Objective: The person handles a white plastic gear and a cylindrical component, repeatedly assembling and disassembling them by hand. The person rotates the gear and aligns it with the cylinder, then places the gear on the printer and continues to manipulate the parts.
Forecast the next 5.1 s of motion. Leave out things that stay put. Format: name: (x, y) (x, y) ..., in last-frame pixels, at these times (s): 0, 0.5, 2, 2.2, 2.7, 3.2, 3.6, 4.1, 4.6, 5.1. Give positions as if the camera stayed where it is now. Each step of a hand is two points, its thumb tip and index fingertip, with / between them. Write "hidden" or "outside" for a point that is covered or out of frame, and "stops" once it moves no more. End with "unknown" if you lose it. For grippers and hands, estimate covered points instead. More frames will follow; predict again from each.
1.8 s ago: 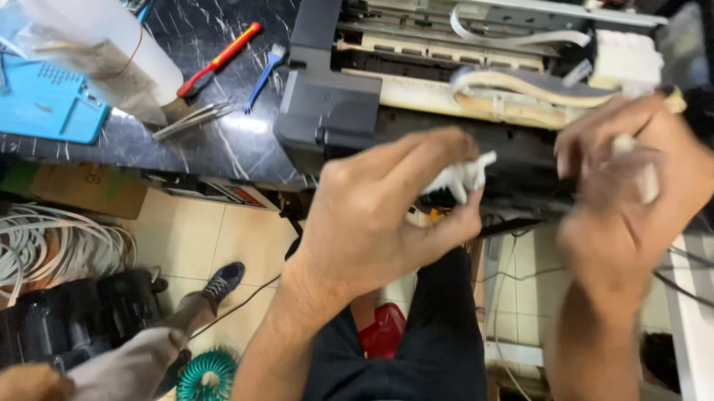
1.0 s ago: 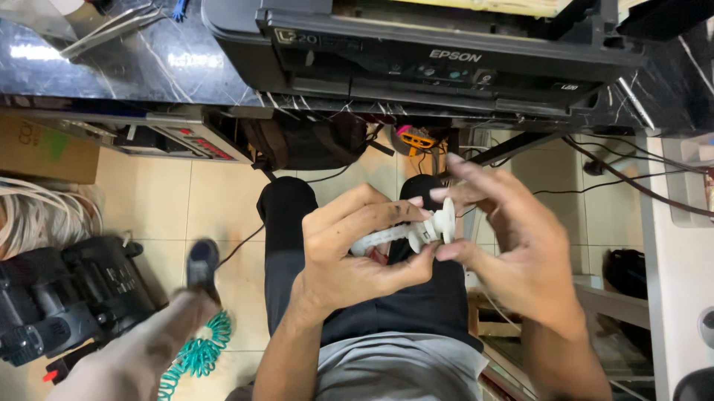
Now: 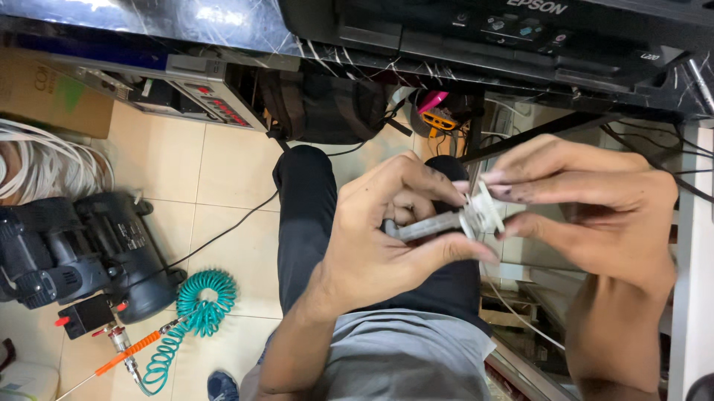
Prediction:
white plastic gear: (486, 207) (484, 187) (463, 196) (464, 199) (471, 206) (470, 209) (516, 197) (466, 218) (508, 191) (493, 202)
white plastic shaft with cam and grey roller: (435, 225) (460, 207) (409, 228) (410, 230) (413, 231) (414, 232) (410, 237) (407, 235) (408, 219) (416, 220)
left hand: (493, 260)/(453, 202) (493, 237)/(446, 208) (476, 262)/(429, 185) (481, 241)/(441, 188) (464, 227)/(439, 203) (462, 230)/(444, 202) (466, 246)/(433, 203) (459, 241)/(432, 206) (452, 214)/(422, 190) (459, 215)/(431, 191)
right hand: (500, 236)/(501, 199) (510, 210)/(512, 190) (474, 231)/(498, 183) (477, 234)/(503, 159) (479, 248)/(488, 172) (480, 245)/(488, 177) (487, 226)/(561, 188) (470, 247)/(484, 227) (519, 179)/(513, 161) (502, 183)/(493, 175)

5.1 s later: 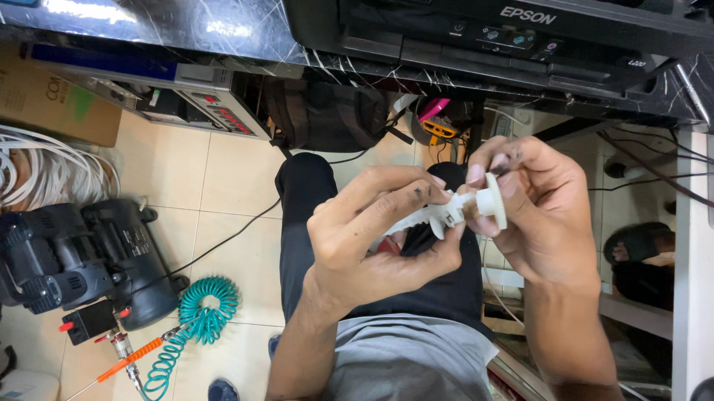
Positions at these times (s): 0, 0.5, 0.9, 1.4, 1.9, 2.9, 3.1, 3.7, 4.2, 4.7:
white plastic gear: (493, 202) (472, 212) (464, 190) (471, 195) (484, 182) (522, 221) (531, 227) (541, 254) (552, 265) (552, 262)
white plastic shaft with cam and grey roller: (419, 217) (422, 228) (420, 213) (431, 213) (444, 202) (477, 231) (480, 237) (485, 258) (493, 266) (517, 278)
left hand: (460, 213)/(434, 189) (472, 229)/(449, 202) (475, 215)/(446, 184) (488, 234)/(468, 169) (505, 226)/(483, 152) (523, 244)/(503, 205) (530, 266)/(497, 204) (532, 296)/(515, 237) (543, 313)/(521, 247) (543, 305)/(530, 254)
right hand: (501, 183)/(493, 176) (489, 197)/(473, 184) (474, 211)/(469, 175) (481, 213)/(481, 178) (488, 205)/(499, 169) (510, 257)/(519, 190) (510, 262)/(524, 204) (512, 288)/(534, 229) (518, 303)/(543, 241) (530, 293)/(557, 237)

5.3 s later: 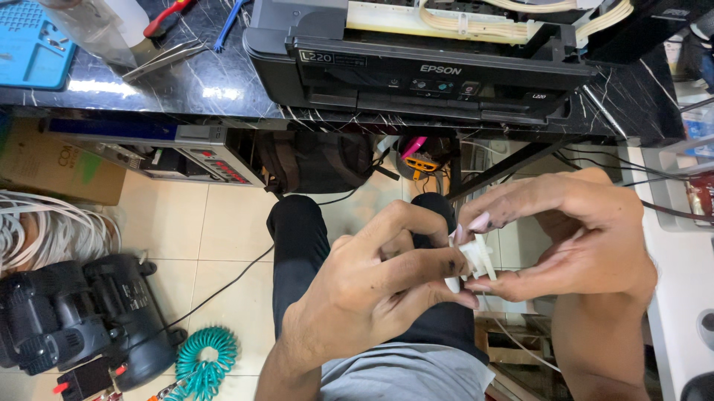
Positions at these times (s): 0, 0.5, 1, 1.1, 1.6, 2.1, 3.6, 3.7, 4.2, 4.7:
white plastic gear: (482, 256) (484, 256) (483, 255) (482, 255) (470, 249) (442, 223) (458, 236) (460, 242) (463, 254) (466, 271)
white plastic shaft with cam and grey roller: (453, 276) (457, 282) (432, 270) (425, 268) (414, 269) (393, 248) (418, 251) (418, 258) (406, 275) (407, 284)
left hand: (461, 285)/(458, 263) (463, 283)/(463, 268) (461, 286)/(461, 249) (465, 288)/(458, 242) (474, 298)/(437, 241) (443, 245)/(407, 233) (451, 253)/(424, 244) (455, 260)/(422, 248) (462, 283)/(422, 264) (471, 305)/(425, 283)
right hand: (464, 293)/(486, 220) (472, 297)/(490, 220) (481, 297)/(483, 228) (484, 303)/(486, 224) (516, 302)/(479, 233) (442, 231)/(450, 214) (454, 261)/(451, 216) (458, 261)/(454, 219) (464, 277)/(463, 224) (479, 290)/(478, 239)

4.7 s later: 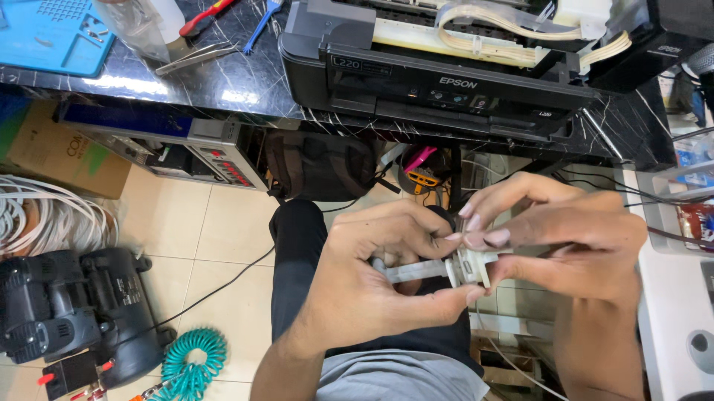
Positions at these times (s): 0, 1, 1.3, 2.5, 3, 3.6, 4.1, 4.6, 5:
white plastic gear: (477, 264) (481, 265) (474, 248) (507, 279) (501, 276) (506, 277) (495, 276) (486, 273) (484, 264)
left hand: (483, 291)/(441, 270) (486, 291)/(448, 266) (476, 275)/(439, 258) (452, 306)/(449, 262) (440, 311)/(443, 262) (467, 307)/(457, 260) (468, 296)/(455, 257) (470, 286)/(461, 251) (473, 283)/(459, 248)
right hand: (489, 282)/(490, 235) (488, 274)/(475, 252) (487, 278)/(497, 222) (515, 318)/(546, 265) (507, 314)/(539, 261) (518, 316)/(534, 256) (501, 316)/(535, 254) (494, 314)/(534, 241) (491, 306)/(520, 233)

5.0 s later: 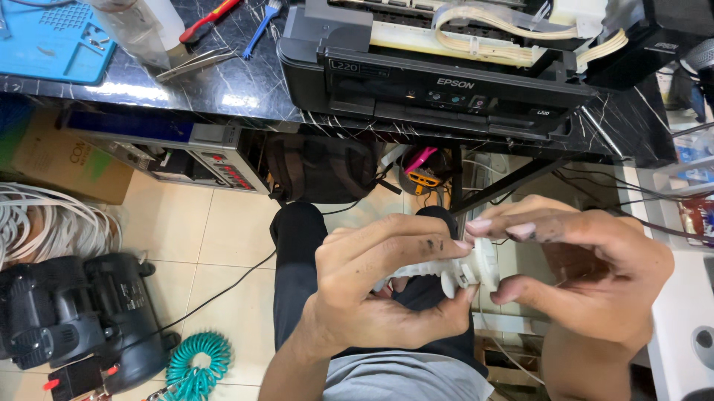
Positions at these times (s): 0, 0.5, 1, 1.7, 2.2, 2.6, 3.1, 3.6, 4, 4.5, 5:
white plastic gear: (485, 263) (478, 255) (474, 248) (477, 242) (527, 267) (529, 238) (537, 229) (520, 237) (521, 231) (538, 236) (554, 250)
white plastic shaft with cam and grey roller: (428, 268) (422, 267) (415, 260) (420, 252) (447, 278) (440, 261) (443, 245) (443, 238) (427, 238) (461, 236) (468, 241)
left hand: (474, 282)/(460, 247) (471, 279)/(446, 238) (469, 291)/(428, 237) (474, 267)/(449, 227) (476, 292)/(464, 259) (473, 276)/(453, 247) (470, 250)/(453, 230) (463, 244)/(452, 220) (462, 259)/(442, 212) (461, 254)/(464, 231) (452, 257)/(476, 244)
right hand: (493, 305)/(520, 231) (488, 302)/(507, 238) (485, 276)/(498, 230) (489, 266)/(506, 245) (535, 294)/(558, 264) (547, 261)/(552, 218) (561, 232)/(524, 217) (464, 245)/(465, 211) (473, 257)/(467, 208) (471, 250)/(490, 210) (490, 254)/(519, 218)

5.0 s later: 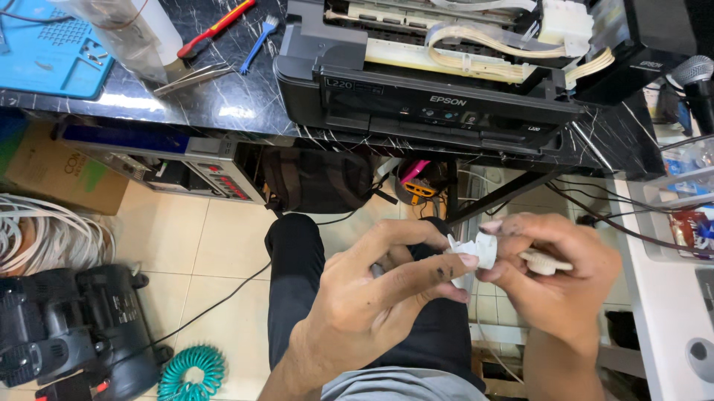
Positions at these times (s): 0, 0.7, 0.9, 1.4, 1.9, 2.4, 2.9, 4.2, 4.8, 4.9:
white plastic gear: (544, 262) (529, 262) (528, 260) (533, 270) (513, 280) (507, 287) (504, 301) (550, 261) (495, 257) (494, 256)
white plastic shaft with cam and grey roller: (460, 254) (455, 243) (451, 242) (446, 241) (440, 235) (438, 236) (424, 261) (434, 295) (433, 292) (431, 290)
left hand: (443, 270)/(466, 257) (428, 257)/(460, 242) (425, 258)/(456, 243) (420, 258)/(451, 244) (413, 253)/(446, 241) (414, 259)/(446, 245) (417, 268)/(452, 276) (409, 288)/(429, 268) (420, 283)/(430, 264) (420, 281)/(428, 260)
right hand: (482, 266)/(510, 230) (467, 243)/(495, 222) (470, 254)/(493, 221) (469, 258)/(500, 226) (448, 272)/(491, 231) (454, 282)/(498, 241) (450, 309)/(503, 259) (585, 273)/(585, 245) (483, 284)/(532, 246) (493, 296)/(536, 240)

